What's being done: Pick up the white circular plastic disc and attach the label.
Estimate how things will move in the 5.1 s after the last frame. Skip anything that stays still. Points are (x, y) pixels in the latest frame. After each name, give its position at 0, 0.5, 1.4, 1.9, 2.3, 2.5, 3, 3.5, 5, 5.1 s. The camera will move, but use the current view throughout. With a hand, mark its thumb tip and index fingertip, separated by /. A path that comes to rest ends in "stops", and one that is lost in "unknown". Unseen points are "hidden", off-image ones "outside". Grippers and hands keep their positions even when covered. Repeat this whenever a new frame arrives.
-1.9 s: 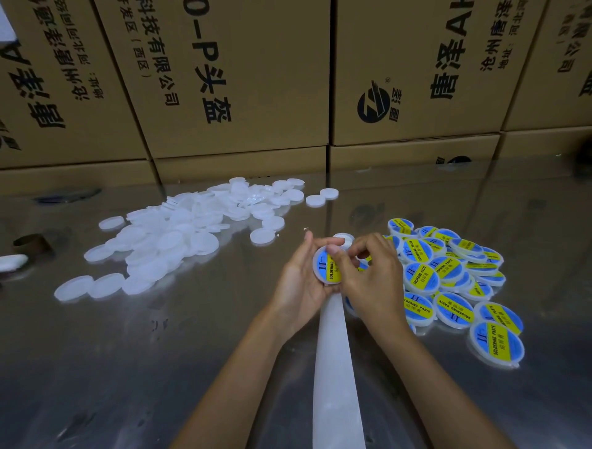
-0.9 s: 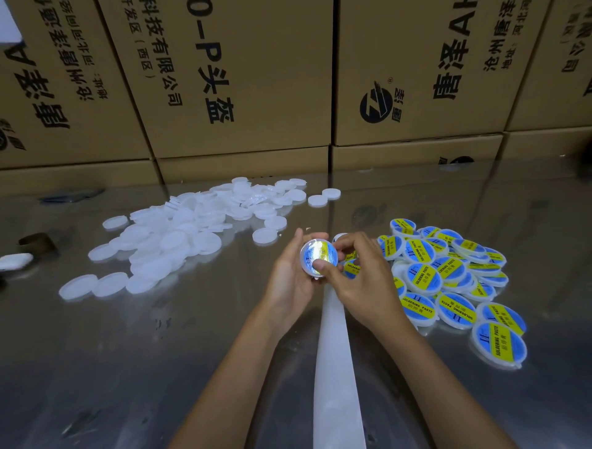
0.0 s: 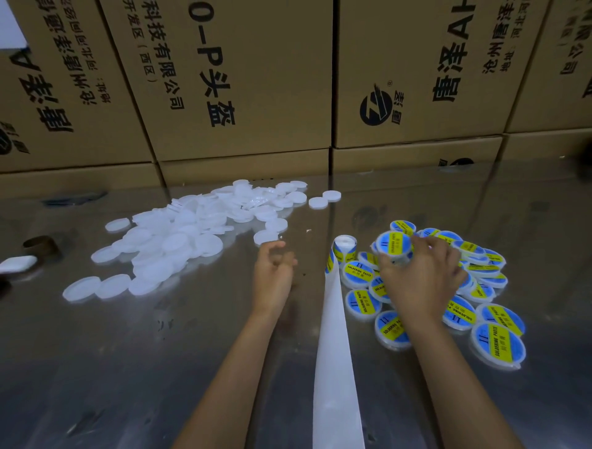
white plastic disc: (265, 237) (269, 236) (265, 244) (294, 244) (301, 249) (301, 249) (307, 252) (310, 256) (334, 255) (329, 252)
label roll with trailing white backing strip: (345, 249) (345, 249) (345, 247) (331, 252) (332, 251) (332, 250) (331, 250) hidden hidden hidden
round blue and yellow sticker: hidden hidden (333, 263) (325, 279) (320, 274) (322, 275) (315, 278) (332, 254) (335, 254) (329, 251)
left hand: (286, 255)/(286, 244) (276, 245)/(254, 230) (255, 239)/(260, 237) (291, 245)/(298, 244) (295, 249)/(304, 250) (295, 250)/(304, 251) (300, 254)/(307, 258) (304, 255)/(312, 259) (328, 258)/(332, 256) (324, 257)/(329, 254)
right hand: (384, 255)/(412, 241) (356, 259)/(357, 246) (345, 273)/(332, 256) (335, 277)/(327, 270) (326, 276)/(327, 261) (332, 279)/(314, 256) (325, 272)/(324, 270) (339, 248)/(348, 250) (334, 255)/(351, 251) (333, 253)/(354, 251)

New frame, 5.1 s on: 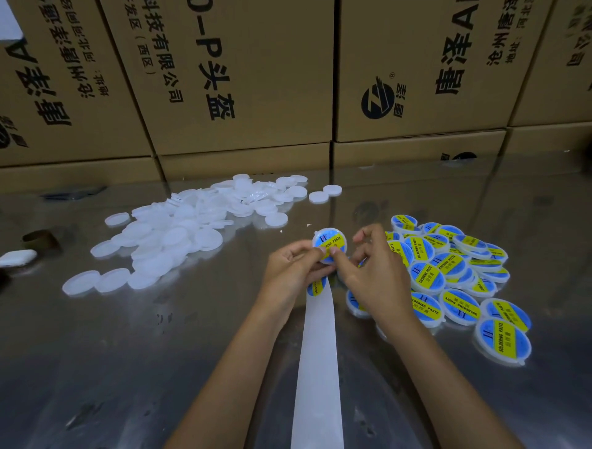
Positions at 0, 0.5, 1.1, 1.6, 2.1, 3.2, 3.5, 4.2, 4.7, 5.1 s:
white plastic disc: (329, 245) (326, 241) (334, 253) (326, 255) (331, 255) (317, 256) (328, 254) (325, 250) (396, 246) hidden
round blue and yellow sticker: (329, 245) (326, 241) (334, 253) (326, 255) (331, 255) (317, 256) (328, 254) (325, 250) (396, 246) hidden
left hand: (324, 251)/(329, 248) (320, 239)/(330, 241) (337, 263)/(331, 228) (321, 242)/(322, 239) (332, 259)/(333, 235) (316, 242)/(314, 239) (320, 245)/(327, 235) (313, 239)/(318, 226) (285, 246)/(294, 236) (265, 238)/(266, 234)
right hand: (333, 247)/(354, 245) (318, 253)/(337, 253) (353, 238)/(350, 261) (316, 256)/(319, 244) (343, 241)/(329, 240) (309, 264)/(316, 237) (333, 248)/(329, 239) (333, 250)/(330, 233) (406, 247)/(422, 226) (349, 251)/(344, 246)

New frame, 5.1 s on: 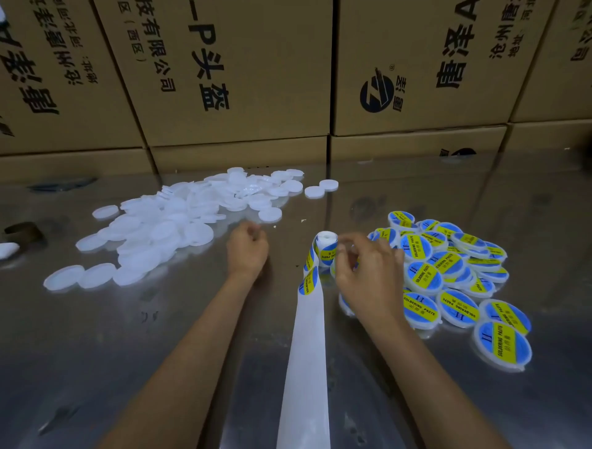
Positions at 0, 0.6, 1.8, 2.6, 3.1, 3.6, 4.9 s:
white plastic disc: (270, 215) (272, 216) (271, 243) (277, 248) (283, 243) (311, 252) (321, 253)
round blue and yellow sticker: (309, 282) (308, 284) (307, 277) (347, 238) (327, 245) (317, 250) (324, 253)
left hand: (257, 234)/(259, 229) (276, 213)/(260, 211) (274, 237)/(285, 235) (280, 244)/(288, 243) (291, 246)/(289, 217) (300, 242)/(317, 225) (301, 241)/(328, 226)
right hand: (344, 248)/(339, 243) (316, 252)/(323, 265) (311, 271)/(294, 253) (356, 234)/(362, 235) (322, 246)/(340, 238) (309, 255)/(330, 243) (309, 243)/(342, 247)

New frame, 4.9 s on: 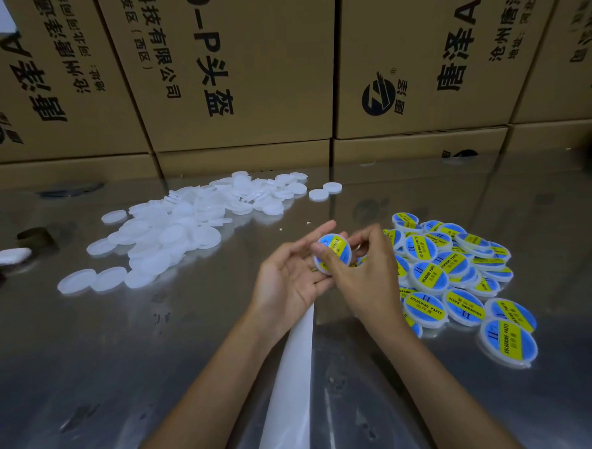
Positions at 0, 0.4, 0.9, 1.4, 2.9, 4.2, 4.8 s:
white plastic disc: hidden hidden (241, 209) (241, 209) (254, 214) (275, 213) (285, 237)
left hand: (309, 242)/(335, 228) (306, 242)/(330, 229) (312, 245)/(326, 229) (308, 244)/(321, 226) (264, 213)/(260, 219) (277, 216)/(283, 218) (285, 239)/(295, 237)
right hand: (318, 244)/(350, 248) (340, 232)/(350, 251) (337, 237)/(342, 249) (329, 244)/(337, 246) (326, 267)/(322, 268) (311, 261)/(311, 256) (321, 273)/(318, 249)

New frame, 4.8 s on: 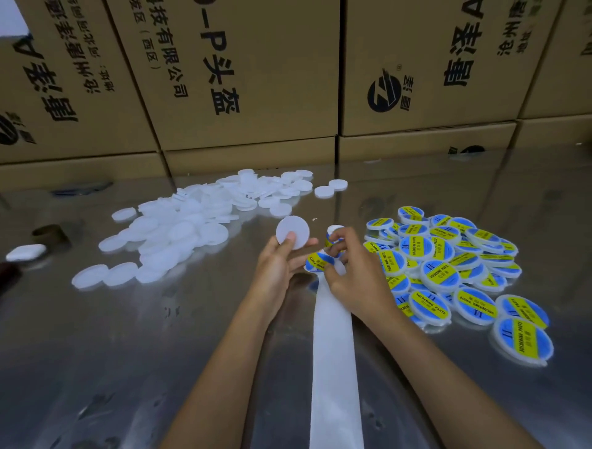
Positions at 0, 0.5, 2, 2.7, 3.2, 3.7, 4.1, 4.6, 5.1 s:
white plastic disc: (292, 232) (297, 236) (328, 237) (336, 238) (341, 242) (328, 237) (332, 241) (330, 242) (322, 245)
round blue and yellow sticker: (318, 262) (311, 264) (328, 237) (336, 239) (341, 242) (327, 238) (332, 242) (330, 243) (322, 246)
left hand: (292, 234)/(302, 233) (297, 239)/(305, 240) (312, 227)/(331, 213) (320, 225)/(342, 214) (320, 226)/(343, 217) (311, 225)/(330, 216) (318, 227)/(334, 219) (322, 242)/(334, 217) (316, 229)/(327, 223)
right hand: (328, 268)/(325, 244) (316, 262)/(315, 257) (324, 242)/(338, 224) (352, 221)/(359, 244) (333, 226)/(359, 246) (315, 247)/(339, 245) (350, 228)/(355, 248) (347, 232)/(348, 247) (323, 243)/(331, 246)

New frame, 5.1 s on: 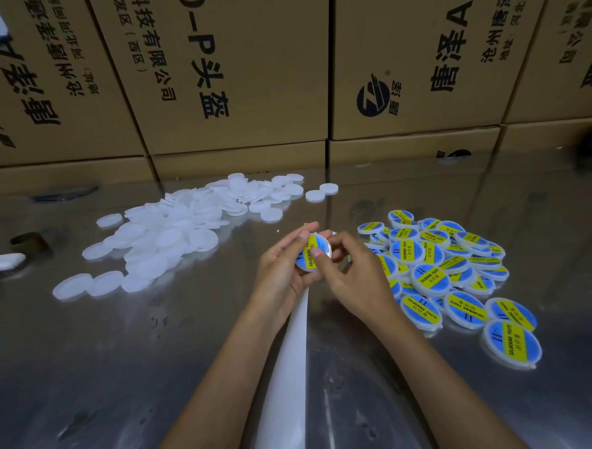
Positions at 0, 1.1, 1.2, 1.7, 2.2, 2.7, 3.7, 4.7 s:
white plastic disc: (271, 215) (271, 215) (271, 215) (274, 214) (270, 211) (288, 232) (283, 242) (290, 242)
label roll with trailing white backing strip: hidden (328, 249) (328, 249) (328, 242) (327, 236) stops
round blue and yellow sticker: hidden hidden hidden hidden hidden hidden (310, 268) (326, 248)
left hand: (307, 235)/(318, 228) (267, 254)/(278, 243) (262, 255)/(270, 244) (267, 208)/(255, 222) (278, 216)/(263, 206) (294, 240)/(285, 230) (281, 241)/(291, 238) (292, 251)/(287, 226)
right hand: (314, 249)/(322, 252) (402, 233)/(408, 227) (370, 237)/(367, 237) (321, 253)/(322, 250) (326, 248)/(328, 256) (300, 257)/(314, 262) (325, 275)/(304, 252) (319, 253)/(327, 238)

